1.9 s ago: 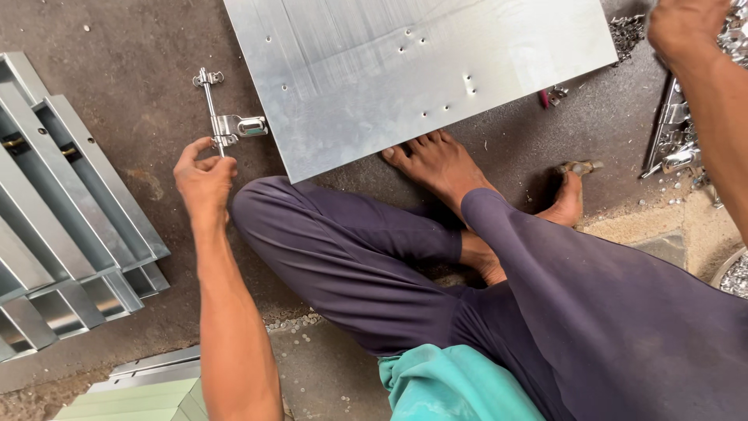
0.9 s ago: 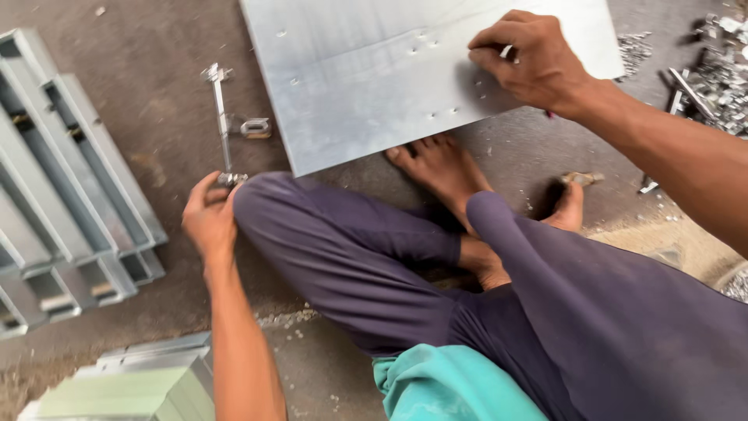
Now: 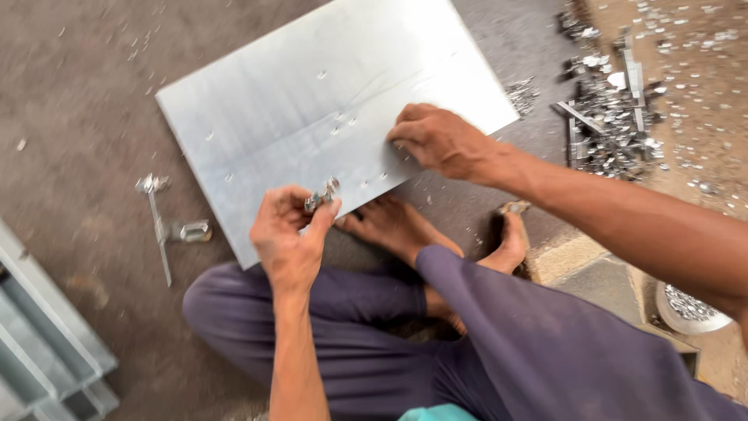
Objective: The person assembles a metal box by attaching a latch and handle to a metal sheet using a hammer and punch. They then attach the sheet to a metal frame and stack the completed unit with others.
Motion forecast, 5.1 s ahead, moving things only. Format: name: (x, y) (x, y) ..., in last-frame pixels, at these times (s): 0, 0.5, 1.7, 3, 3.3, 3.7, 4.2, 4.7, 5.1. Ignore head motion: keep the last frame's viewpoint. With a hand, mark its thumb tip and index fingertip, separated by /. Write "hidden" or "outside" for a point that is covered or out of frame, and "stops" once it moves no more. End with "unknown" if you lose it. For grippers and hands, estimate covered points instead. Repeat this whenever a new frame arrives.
chrome bolt guide bracket: (323, 195) (394, 108) (374, 113) (383, 141) (387, 146) (381, 149) (379, 166) stops
left hand: (332, 197)/(311, 189) (381, 137)/(391, 94) (374, 128)/(356, 102) (382, 156)/(380, 146) (386, 157)/(383, 147) (374, 158)/(370, 153) (369, 169)/(363, 164) (367, 174)/(363, 170) (368, 174)/(361, 170)
right hand: (397, 140)/(390, 138) (405, 141)/(398, 134) (409, 128)/(406, 123) (392, 122)/(390, 129) (387, 131)/(389, 131) (390, 141)/(385, 135) (391, 160)/(390, 155) stops

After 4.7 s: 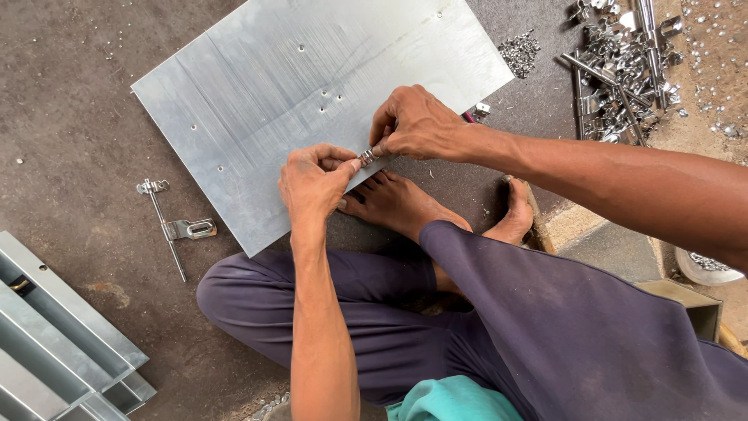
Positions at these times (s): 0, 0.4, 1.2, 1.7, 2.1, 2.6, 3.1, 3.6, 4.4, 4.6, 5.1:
chrome bolt guide bracket: (367, 157) (368, 158) (368, 158) (367, 159) (367, 160) (368, 160) (366, 159) (367, 160) (365, 159) (365, 156) (357, 143)
left hand: (355, 165)/(351, 160) (356, 164)/(349, 161) (358, 165)/(349, 162) (355, 166)/(352, 159) (355, 169)/(353, 163) (355, 167)/(350, 162) (355, 168)/(348, 163) (354, 169)/(348, 164) (405, 231)/(415, 214) outside outside
right hand: (380, 151)/(379, 145) (383, 151)/(380, 144) (381, 153)/(381, 147) (383, 151)/(382, 146) (381, 152)/(381, 145) (380, 152)/(381, 146) (380, 152)/(380, 148) (380, 154)/(381, 148) (378, 152)/(379, 147) (378, 151)/(379, 141) (385, 141)/(387, 129)

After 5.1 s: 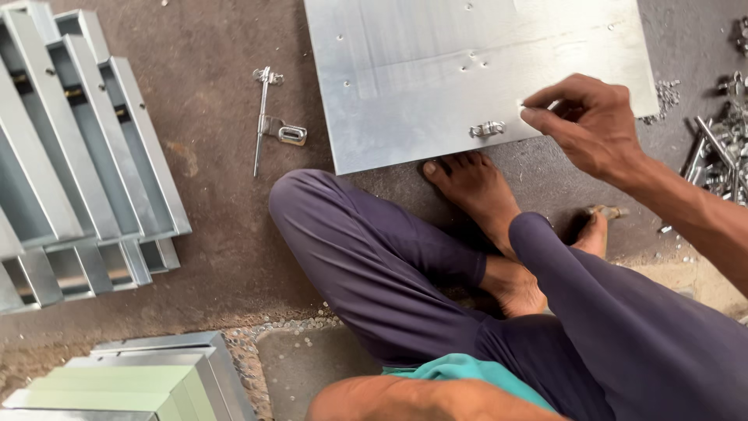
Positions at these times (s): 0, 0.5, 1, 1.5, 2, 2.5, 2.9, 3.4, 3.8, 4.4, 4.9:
galvanized sheet metal lid: (479, 68) (479, 68) (479, 68) (479, 68) (479, 68) (479, 68) (479, 68) (479, 68) (557, 10) (459, 39) (440, 16)
chrome bolt guide bracket: (487, 129) (487, 129) (487, 129) (487, 129) (487, 129) (487, 129) (487, 129) (538, 112) outside hidden hidden
black smartphone: hidden (522, 226) (663, 246) outside outside outside hidden hidden hidden hidden hidden
rectangular steel block: hidden hidden hidden hidden hidden hidden hidden hidden (534, 160) (530, 131) (528, 112)
left hand: (463, 322)/(505, 290) (390, 284)/(420, 224) (538, 234)/(559, 191) (662, 286)/(716, 266) (665, 245)/(676, 222) (657, 224)/(657, 206) (498, 183)/(500, 170) (449, 153)/(453, 148) outside/(745, 138) (499, 98)/(498, 110) (450, 40)/(460, 41)
right hand: (530, 113)/(533, 105) (572, 122)/(434, 167) (595, 239)/(620, 172) (696, 274)/(711, 236) outside (733, 417)/outside outside (534, 169)/(549, 133) outside (554, 102)/(525, 118) (477, 107)/(512, 65)

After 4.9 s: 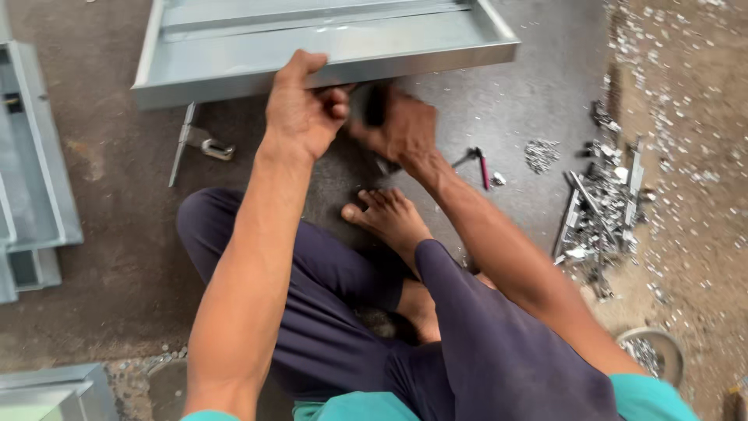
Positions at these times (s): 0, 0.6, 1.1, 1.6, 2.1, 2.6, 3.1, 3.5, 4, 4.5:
galvanized sheet metal lid: (327, 41) (346, 99) (308, 109) (340, 112) (355, 124) (360, 129) (353, 122) (352, 97) (370, 105) (381, 111)
wooden-handled hammer: (502, 261) (502, 261) (502, 261) (507, 275) (460, 155) (464, 157) (418, 177) (469, 92) (448, 133) (533, 201)
rectangular steel block: (376, 123) hidden hidden hidden (390, 134) stops
left hand: (314, 51)/(327, 56) (356, 159)/(358, 161) (344, 148)/(338, 143) (355, 154)/(346, 142) (357, 155)/(353, 144) (360, 155)/(355, 144) (357, 157)/(350, 144) (331, 119)/(339, 123) (369, 139)/(352, 125) (365, 138)/(350, 128)
right hand: (349, 121)/(383, 91) (441, 140)/(442, 144) (382, 195)/(374, 177) (366, 211)/(355, 194) (366, 207)/(357, 192) (367, 210)/(360, 195) (364, 204)/(356, 189) (428, 133)/(452, 111) (456, 190)/(460, 203) (361, 201)/(353, 183)

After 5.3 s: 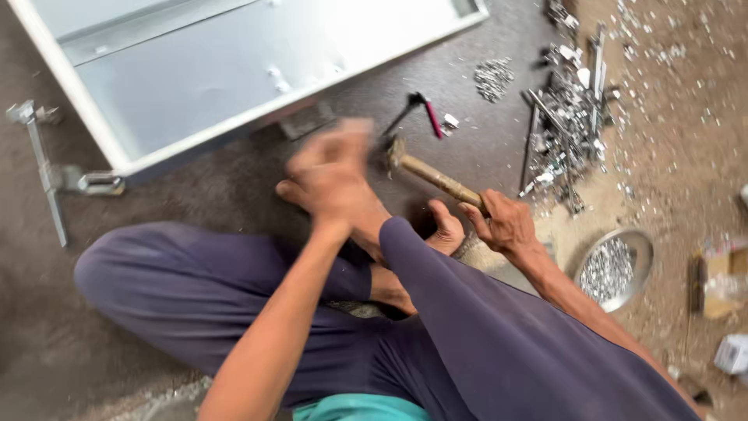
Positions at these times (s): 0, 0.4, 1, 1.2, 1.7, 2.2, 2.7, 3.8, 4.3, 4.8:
galvanized sheet metal lid: (240, 64) (240, 64) (240, 64) (240, 64) (240, 64) (240, 64) (240, 64) hidden hidden outside
wooden-handled hammer: (435, 178) (464, 178) stops
small chrome latch staple: (450, 123) (479, 119) (451, 106) (432, 106) (441, 104) (456, 100) (442, 112) (343, 33) outside outside
pink pen: (432, 118) (441, 119) (453, 120) (530, 157) stops
left hand: (352, 120)/(347, 133) (471, 113)/(481, 109) (450, 117)/(452, 92) (438, 116)/(430, 94) (437, 111)/(435, 105) (453, 112)/(453, 106) (427, 116)/(432, 108) unknown
right hand: (463, 210)/(481, 208) (525, 102)/(538, 90) (528, 83)/(535, 69) (527, 81)/(529, 81) (477, 105)/(482, 102) (471, 111)/(471, 109) (465, 100)/(458, 98) (357, 47)/(356, 28) outside outside

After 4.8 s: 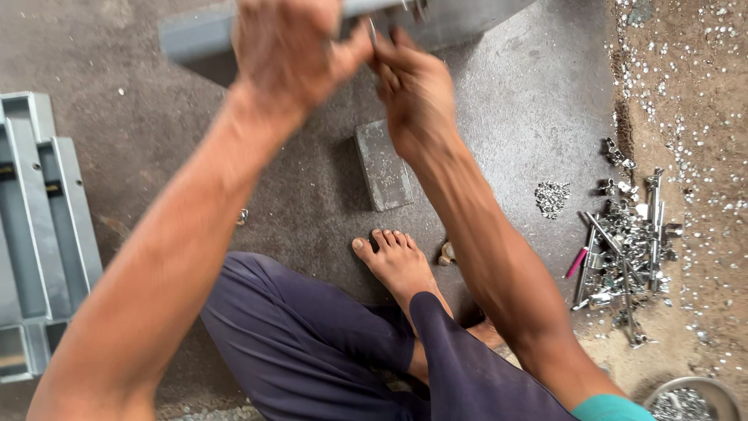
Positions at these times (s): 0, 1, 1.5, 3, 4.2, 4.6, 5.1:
galvanized sheet metal lid: (362, 21) (398, 127) (394, 165) (408, 183) (405, 153) (413, 128) (420, 158)
wooden-handled hammer: (449, 254) (449, 254) (449, 254) (431, 231) (480, 269) (460, 259) (460, 259)
rectangular steel block: (385, 165) (385, 165) hidden hidden hidden (389, 197) hidden
left hand: (373, 50)/(344, 32) (372, 168)/(374, 166) (392, 235)/(387, 217) (384, 235)/(387, 223) (389, 206)/(393, 200) (359, 150)/(366, 154) (365, 227)/(381, 224)
right hand: (384, 35)/(400, 32) (413, 161)/(416, 163) (448, 232)/(457, 226) (461, 272)/(467, 282) (455, 258)/(471, 227) (378, 224)/(381, 187) (403, 206)/(405, 190)

